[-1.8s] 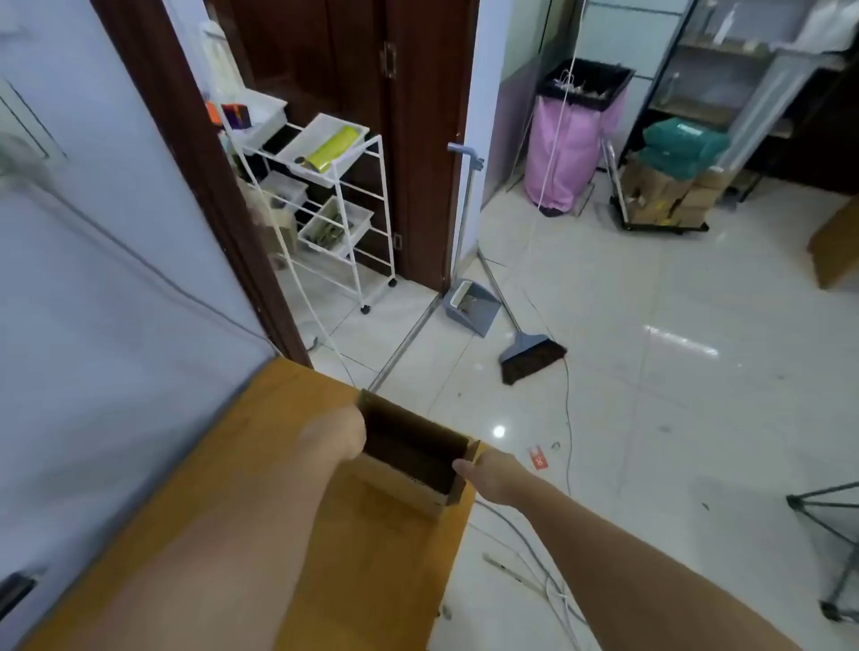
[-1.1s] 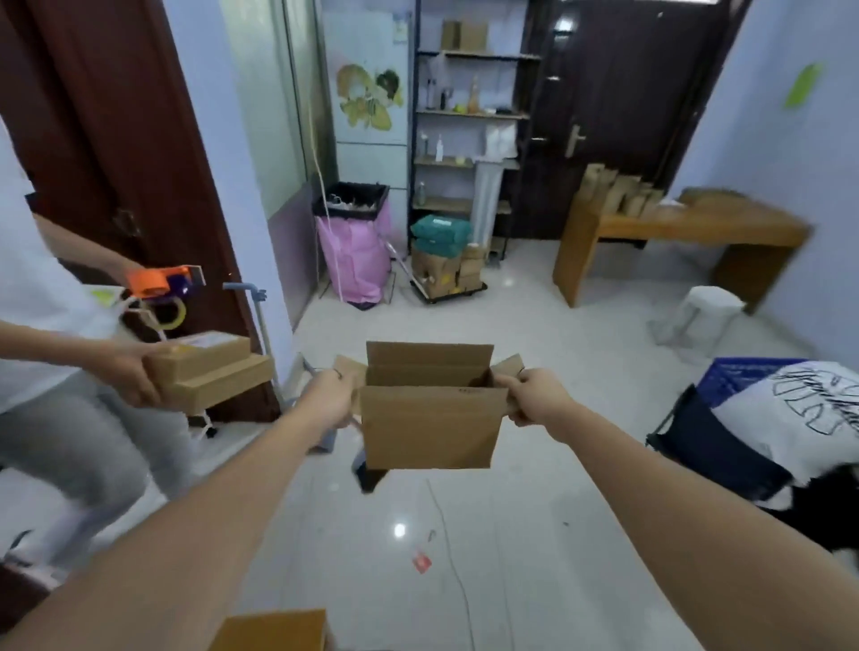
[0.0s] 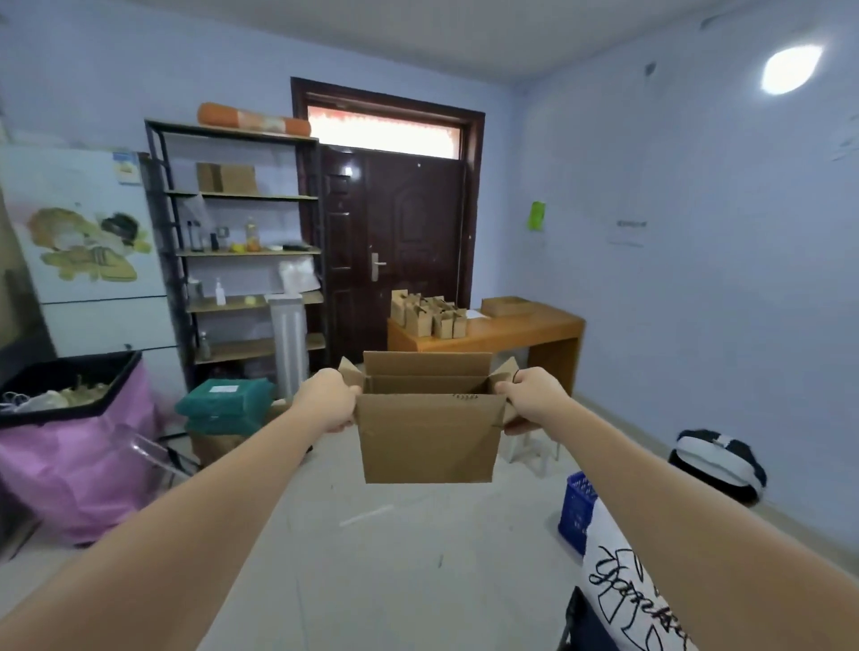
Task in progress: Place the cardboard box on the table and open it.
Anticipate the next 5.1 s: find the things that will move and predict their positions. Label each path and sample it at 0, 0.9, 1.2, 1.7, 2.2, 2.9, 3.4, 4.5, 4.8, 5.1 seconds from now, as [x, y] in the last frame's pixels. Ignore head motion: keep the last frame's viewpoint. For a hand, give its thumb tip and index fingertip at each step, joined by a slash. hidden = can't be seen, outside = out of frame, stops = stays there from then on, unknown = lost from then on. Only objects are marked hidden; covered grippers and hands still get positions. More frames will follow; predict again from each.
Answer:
small taped cardboard box: [428, 417] [457, 304] [468, 292] [495, 283] [501, 276] [501, 276] [491, 289] [491, 310] [494, 312] [498, 313]
left hand: [350, 387]/[351, 400] [426, 289]/[427, 293] [441, 279]/[443, 282] [474, 271]/[475, 276] [482, 268]/[484, 270] [484, 271]/[485, 274] [476, 285]/[476, 288] [478, 305]/[477, 305] [485, 304]/[478, 305] [489, 301]/[486, 308]
right hand: [498, 383]/[502, 396] [491, 291]/[490, 297] [497, 282]/[496, 286] [521, 278]/[521, 280] [522, 272]/[520, 273] [516, 271]/[516, 273] [503, 285]/[503, 286] [501, 304]/[502, 309] stops

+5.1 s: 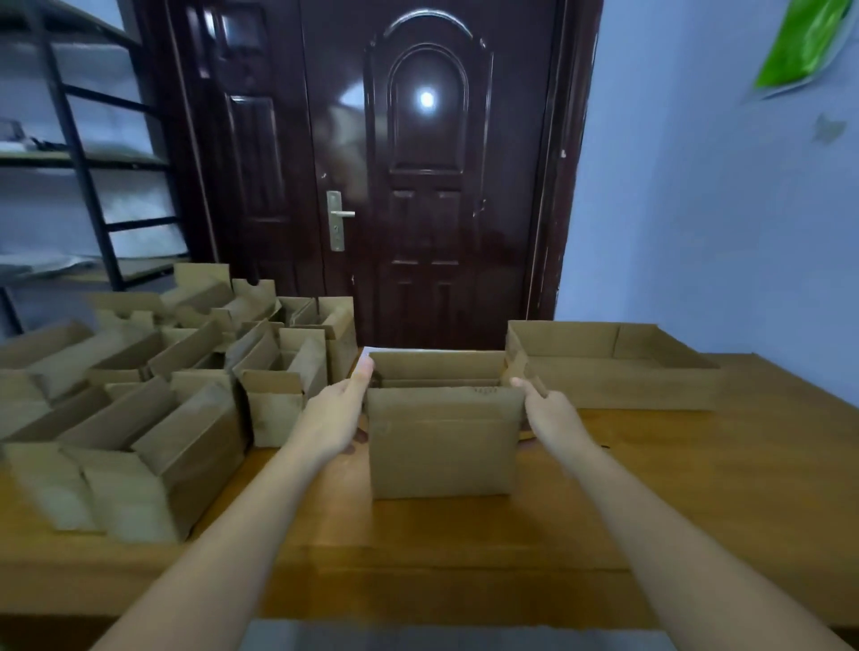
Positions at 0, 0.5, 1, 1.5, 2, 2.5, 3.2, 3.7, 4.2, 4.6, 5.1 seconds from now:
small taped cardboard box: [442, 425] [442, 424] [444, 343] [444, 373] [444, 408] [451, 418] [453, 423] stops
left hand: [367, 354]/[381, 386] [412, 493]/[397, 419] [388, 346]/[400, 366] [390, 343]/[363, 401] [405, 358]/[383, 425] [418, 402]/[378, 430] [461, 417]/[434, 360] [473, 427]/[451, 363] [459, 479]/[435, 355] [428, 507]/[417, 394] [425, 485]/[415, 397]
right hand: [514, 376]/[508, 402] [484, 481]/[497, 427] [491, 390]/[501, 352] [505, 348]/[510, 360] [502, 352]/[513, 373] [518, 344]/[522, 365] [473, 397]/[467, 429] [522, 391]/[513, 369] [475, 447]/[479, 386] [489, 501]/[495, 413] [502, 480]/[489, 422]

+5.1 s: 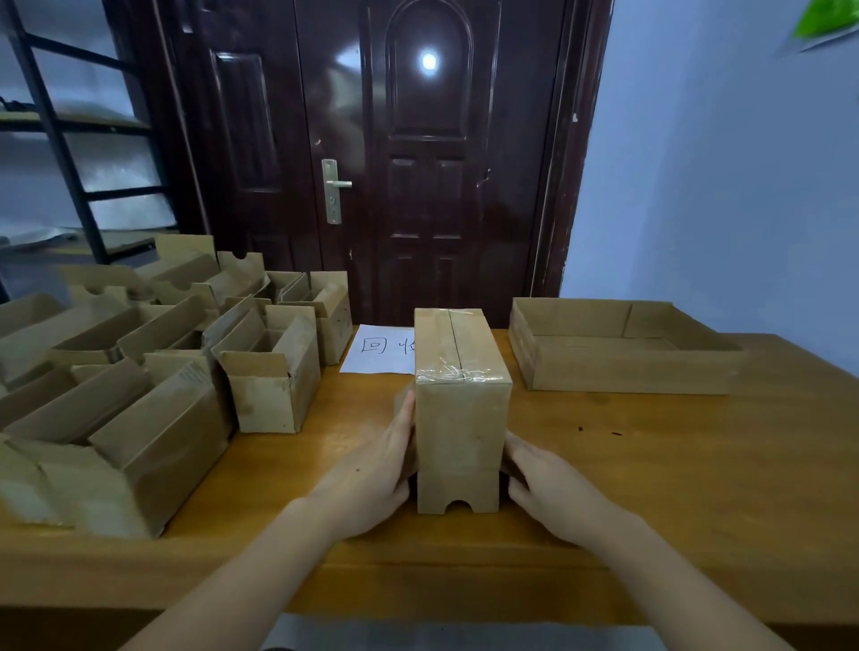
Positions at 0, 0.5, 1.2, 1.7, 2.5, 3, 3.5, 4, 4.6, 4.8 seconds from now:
small taped cardboard box: [459, 408] [455, 431] stops
left hand: [422, 477]/[411, 382] [417, 495]/[410, 403] [455, 456]/[456, 388] [449, 432]/[452, 411] [455, 430]/[456, 404] [480, 443]/[474, 414] [476, 432]/[472, 417] [473, 429]/[474, 417] stops
right hand: [505, 472]/[491, 410] [506, 507]/[489, 440] [470, 439]/[460, 388] [484, 450]/[479, 415] [486, 460]/[492, 453] [490, 451]/[494, 447] [486, 451]/[494, 455] [480, 453]/[482, 449] [479, 454]/[484, 437] [478, 452]/[482, 430]

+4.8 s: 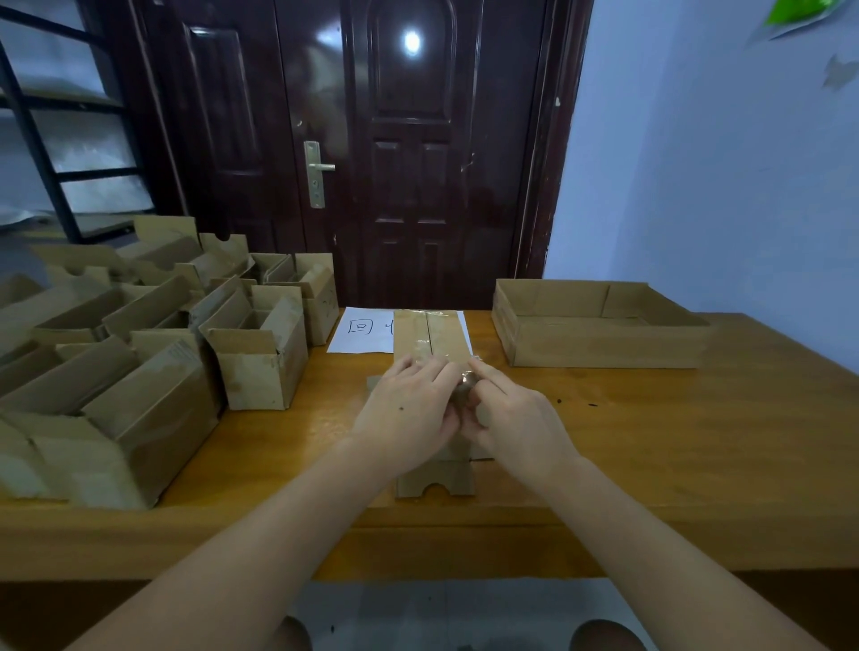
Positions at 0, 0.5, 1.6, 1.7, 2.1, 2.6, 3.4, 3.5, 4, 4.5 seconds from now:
left hand: [452, 399]/[459, 386] [456, 403]/[459, 388] [467, 405]/[468, 393] [465, 402]/[467, 397] [463, 392]/[467, 390] [456, 360]/[455, 368] [459, 390]/[464, 377] [453, 387]/[457, 384] [433, 381]/[442, 388] [441, 395]/[429, 363]
right hand: [462, 420]/[466, 399] [466, 414]/[467, 397] [472, 407]/[472, 399] [473, 406]/[469, 387] [473, 403]/[468, 382] [472, 390]/[462, 368] [462, 380]/[459, 378] [461, 383]/[456, 375] [450, 403]/[459, 387] [435, 392]/[431, 386]

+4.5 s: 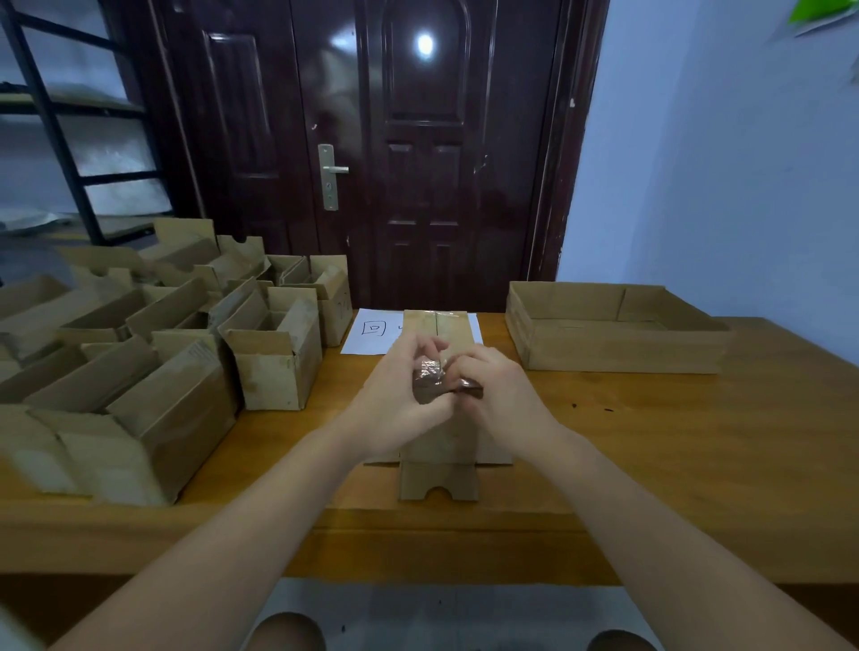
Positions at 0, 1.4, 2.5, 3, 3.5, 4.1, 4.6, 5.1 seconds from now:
left hand: [457, 398]/[444, 366] [413, 401]/[416, 386] [422, 403]/[405, 398] [417, 386]/[407, 390] [419, 410]/[404, 394] [407, 384]/[400, 387] [419, 409]/[423, 377] [404, 393]/[422, 383]
right hand: [450, 395]/[446, 389] [432, 404]/[430, 385] [424, 390]/[429, 387] [427, 394]/[426, 388] [429, 390]/[431, 391] [419, 400]/[421, 381] [425, 392]/[418, 386] [421, 406]/[421, 387]

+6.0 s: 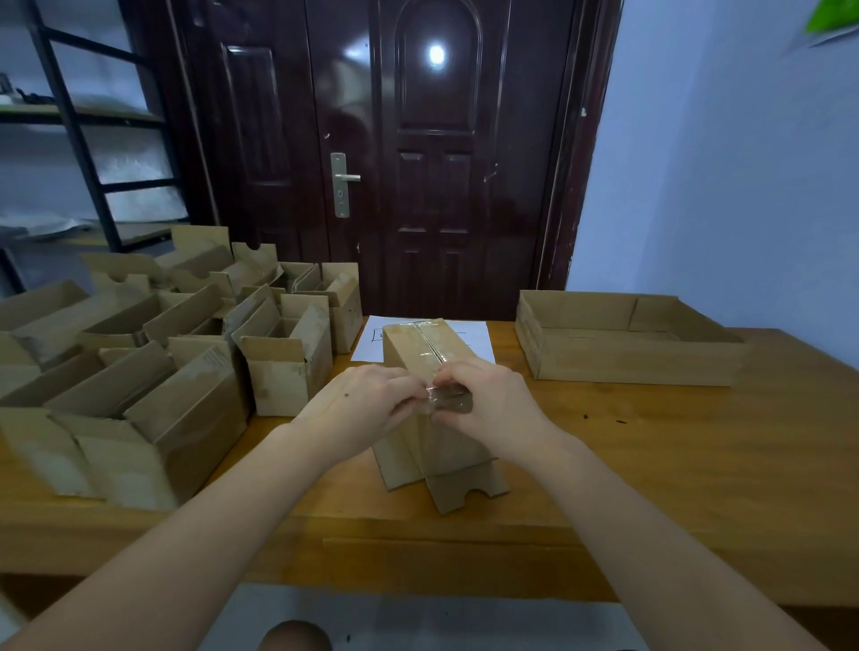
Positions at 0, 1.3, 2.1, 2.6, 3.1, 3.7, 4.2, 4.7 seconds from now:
left hand: [419, 400]/[429, 392] [439, 412]/[434, 370] [438, 392]/[444, 364] [435, 386]/[446, 367] [461, 371]/[447, 347] [467, 394]/[448, 367] [457, 387]/[480, 367] [452, 406]/[470, 371]
right hand: [430, 412]/[431, 382] [441, 373]/[438, 382] [454, 353]/[451, 368] [470, 341]/[463, 357] [463, 373]/[446, 340] [480, 396]/[465, 375] [476, 400]/[476, 364] [474, 397]/[473, 362]

